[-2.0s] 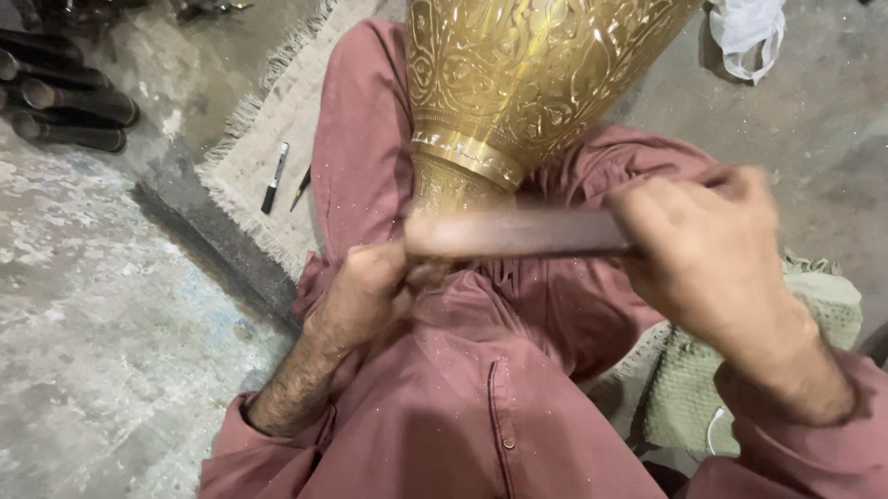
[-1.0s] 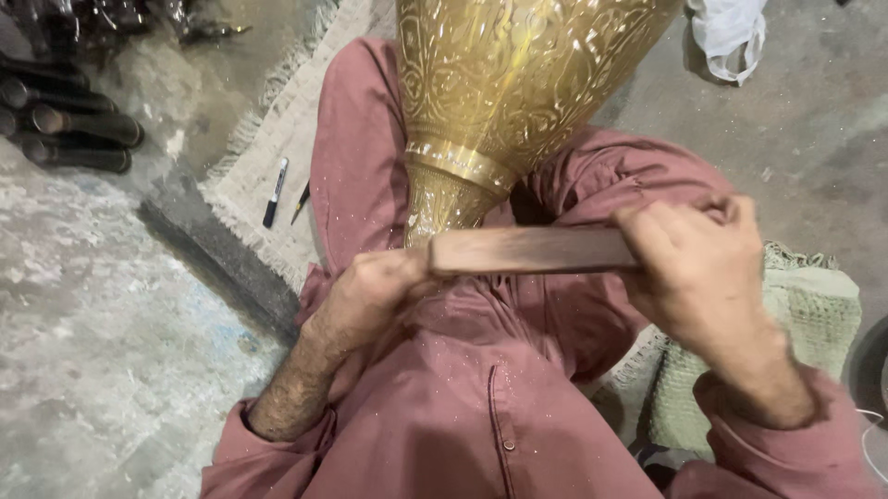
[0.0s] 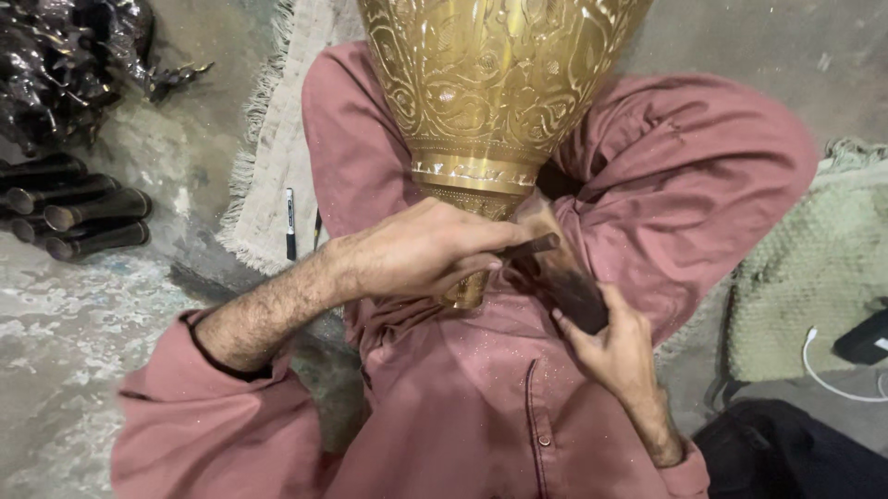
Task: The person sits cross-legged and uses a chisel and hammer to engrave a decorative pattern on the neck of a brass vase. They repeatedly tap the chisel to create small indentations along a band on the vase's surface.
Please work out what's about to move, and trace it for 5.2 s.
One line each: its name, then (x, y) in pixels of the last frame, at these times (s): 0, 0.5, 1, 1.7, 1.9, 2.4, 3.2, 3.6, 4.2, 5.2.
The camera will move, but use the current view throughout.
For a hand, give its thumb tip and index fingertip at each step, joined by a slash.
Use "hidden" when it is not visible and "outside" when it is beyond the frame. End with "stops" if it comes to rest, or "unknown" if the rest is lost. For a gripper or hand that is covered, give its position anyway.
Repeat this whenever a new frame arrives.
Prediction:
engraved brass vase: (488, 94) (478, 106) (474, 104) (481, 85) (481, 84) (480, 84) (483, 77) (484, 78) (481, 75) (479, 89)
wooden stick mallet: (563, 270) (612, 276) (608, 285) (648, 306) (593, 278) (668, 292) (605, 299) (601, 283) (672, 305) (659, 296)
small metal chisel: (516, 251) (510, 258) (514, 265) (508, 270) (499, 257) (510, 258) (506, 267) (504, 258) (509, 266) (511, 267)
left hand: (499, 269)/(540, 240) (482, 273)/(523, 245) (477, 271)/(522, 255) (463, 277)/(525, 260) (482, 268)/(521, 251) (478, 269)/(525, 252) (477, 270)/(522, 258) (489, 275)/(528, 254) (483, 271)/(522, 259) (480, 271)/(524, 261)
right hand: (562, 314)/(584, 288) (621, 309)/(643, 284) (608, 312)/(631, 293) (612, 311)/(643, 294) (587, 309)/(615, 290) (615, 297)/(642, 283) (624, 317)/(640, 300) (619, 307)/(632, 286) (608, 301)/(631, 293) (604, 305)/(626, 289)

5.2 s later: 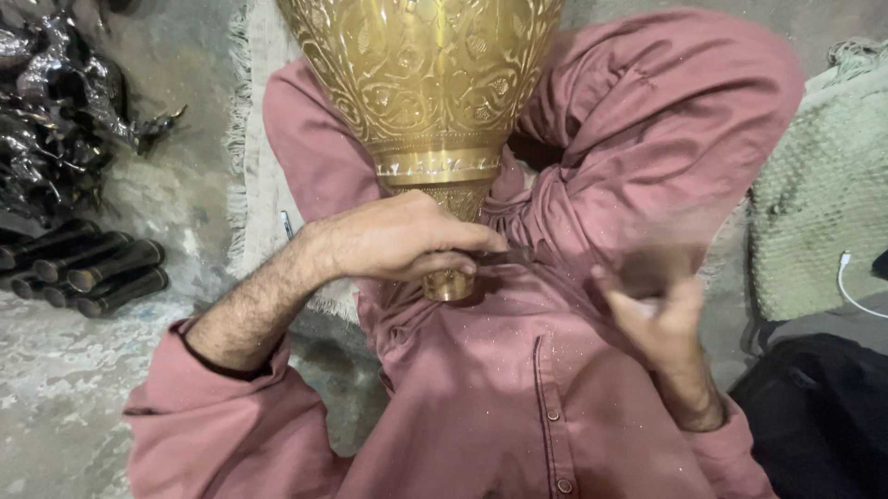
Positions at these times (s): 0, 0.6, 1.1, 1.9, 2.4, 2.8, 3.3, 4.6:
wooden stick mallet: (663, 256) (699, 284) (678, 276) (599, 281) (697, 235) (713, 121) (597, 185) (701, 121)
small metal chisel: (495, 256) (489, 272) (488, 269) (474, 272) (450, 240) (451, 238) (439, 233) (305, 175)
left hand: (466, 266)/(508, 248) (455, 270)/(508, 258) (460, 268)/(503, 257) (455, 283)/(489, 264) (442, 267)/(462, 236) (443, 267)/(455, 233) (441, 258)/(449, 228) (334, 194)/(316, 165)
right hand: (607, 275)/(628, 255) (625, 274)/(654, 258) (632, 283)/(657, 261) (639, 304)/(643, 266) (625, 266)/(661, 235) (613, 204)/(637, 175) (648, 238)/(652, 166) (644, 184)/(669, 157)

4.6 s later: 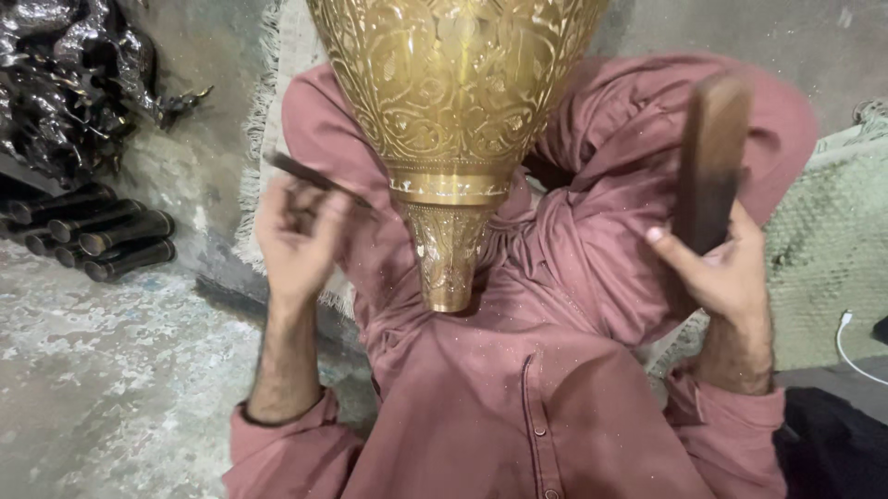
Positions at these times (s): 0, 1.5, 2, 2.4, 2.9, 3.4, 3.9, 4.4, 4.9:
engraved brass vase: (452, 100) (463, 130) (462, 131) (462, 131) (460, 129) (460, 133) (463, 127) (466, 115) (468, 107)
wooden stick mallet: (712, 173) (599, 252) (615, 248) (638, 243) (596, 221) (641, 233) (629, 216) (611, 220) (619, 212)
small metal chisel: (319, 180) (468, 267) (471, 264) (470, 265) (469, 269) (476, 264) (477, 258) stops
left hand: (345, 201)/(331, 171) (461, 289)/(470, 255) (462, 290)/(469, 254) (459, 288)/(466, 255) (458, 290)/(467, 256) (462, 292)/(472, 256) (461, 286)/(471, 247) (460, 283)/(472, 246) (452, 280)/(472, 241)
right hand: (649, 226)/(676, 204) (648, 290)/(631, 218) (648, 277)/(640, 211) (651, 269)/(642, 204) (645, 263)/(641, 206) (641, 261)/(639, 212) (659, 244)/(659, 182) (663, 238)/(644, 185) (650, 244)/(651, 177)

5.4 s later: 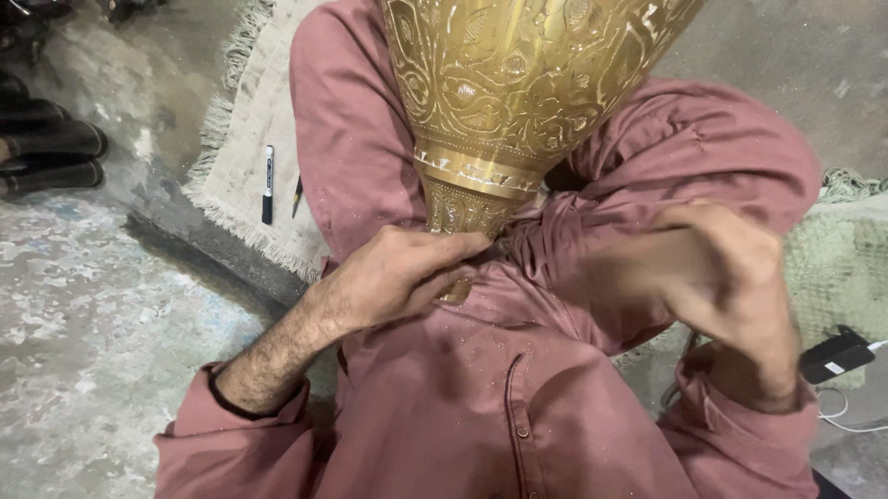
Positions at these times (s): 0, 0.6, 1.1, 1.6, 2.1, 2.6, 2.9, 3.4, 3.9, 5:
engraved brass vase: (513, 86) (507, 98) (508, 97) (510, 85) (513, 80) (510, 84) (511, 81) (511, 78) (509, 81) (504, 101)
wooden stick mallet: (649, 266) (604, 236) (700, 232) (625, 236) (619, 232) (663, 230) (611, 232) (618, 227) (764, 245) (712, 194)
small metal chisel: (491, 249) (486, 254) (491, 250) (491, 247) (490, 249) (488, 247) (485, 250) (482, 250) (429, 203) (499, 217)
left hand: (453, 276)/(487, 238) (471, 276)/(488, 243) (466, 276)/(484, 241) (462, 271)/(489, 233) (454, 270)/(490, 234) (461, 268)/(486, 234) (464, 268)/(489, 234) (449, 261)/(478, 232) (440, 229)/(446, 197) (474, 240)/(494, 198)
right hand: (648, 284)/(652, 227) (659, 264)/(657, 218) (632, 254)/(635, 221) (670, 261)/(669, 203) (665, 261)/(671, 201) (664, 263)/(671, 201) (667, 267)/(671, 207) (663, 259)/(672, 209) (639, 262)/(668, 252) (672, 247)/(701, 195)

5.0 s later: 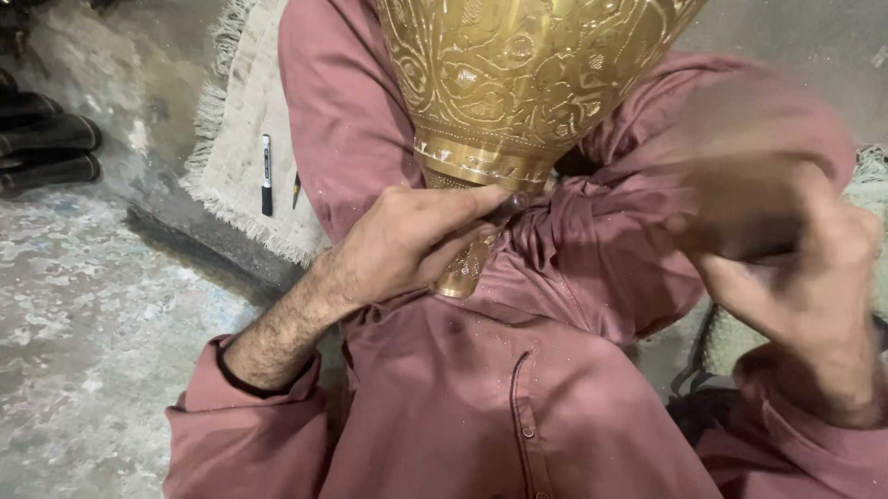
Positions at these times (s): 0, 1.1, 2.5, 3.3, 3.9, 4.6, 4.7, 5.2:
engraved brass vase: (511, 80) (507, 87) (509, 77) (520, 54) (524, 42) (518, 61) (515, 70) (514, 74)
wooden stick mallet: (742, 180) (646, 201) (665, 193) (692, 172) (703, 141) (659, 152) (809, 146) (712, 186)
right hand: (695, 238)/(729, 181) (712, 237)/(733, 180) (690, 236)/(734, 184) (707, 209)/(729, 147) (707, 196)/(737, 135) (722, 194)/(731, 151) (702, 188)/(725, 169) (669, 228)/(708, 175)

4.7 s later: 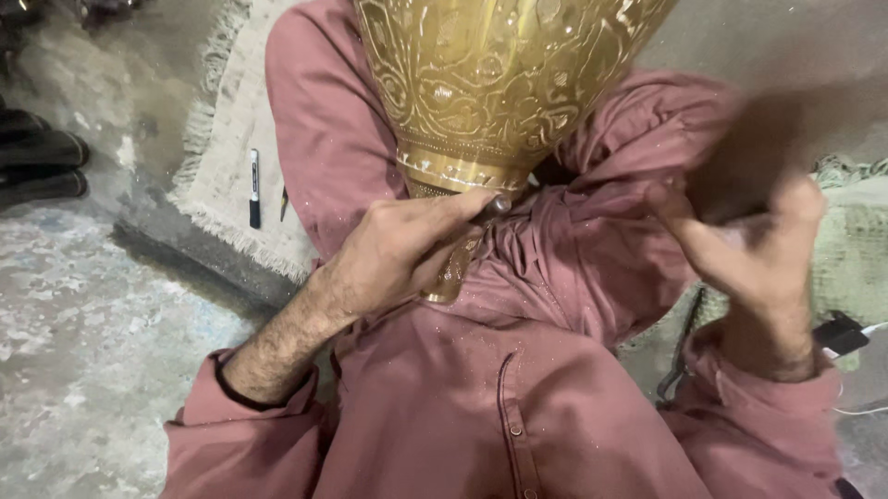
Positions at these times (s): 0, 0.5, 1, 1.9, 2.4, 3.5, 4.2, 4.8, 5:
engraved brass vase: (490, 86) (489, 90) (492, 81) (499, 62) (501, 61) (493, 80) (495, 68) (499, 60) (502, 52)
wooden stick mallet: (756, 152) (673, 190) (629, 192) (629, 185) (672, 164) (702, 179) (640, 181) (653, 176) (647, 179)
right hand: (665, 192)/(686, 175) (636, 230)/(670, 181) (684, 201)/(704, 162) (705, 187)/(710, 155) (699, 205)/(714, 137) (653, 219)/(673, 180) (690, 205)/(699, 152) (702, 196)/(707, 148) (703, 178)/(713, 144)

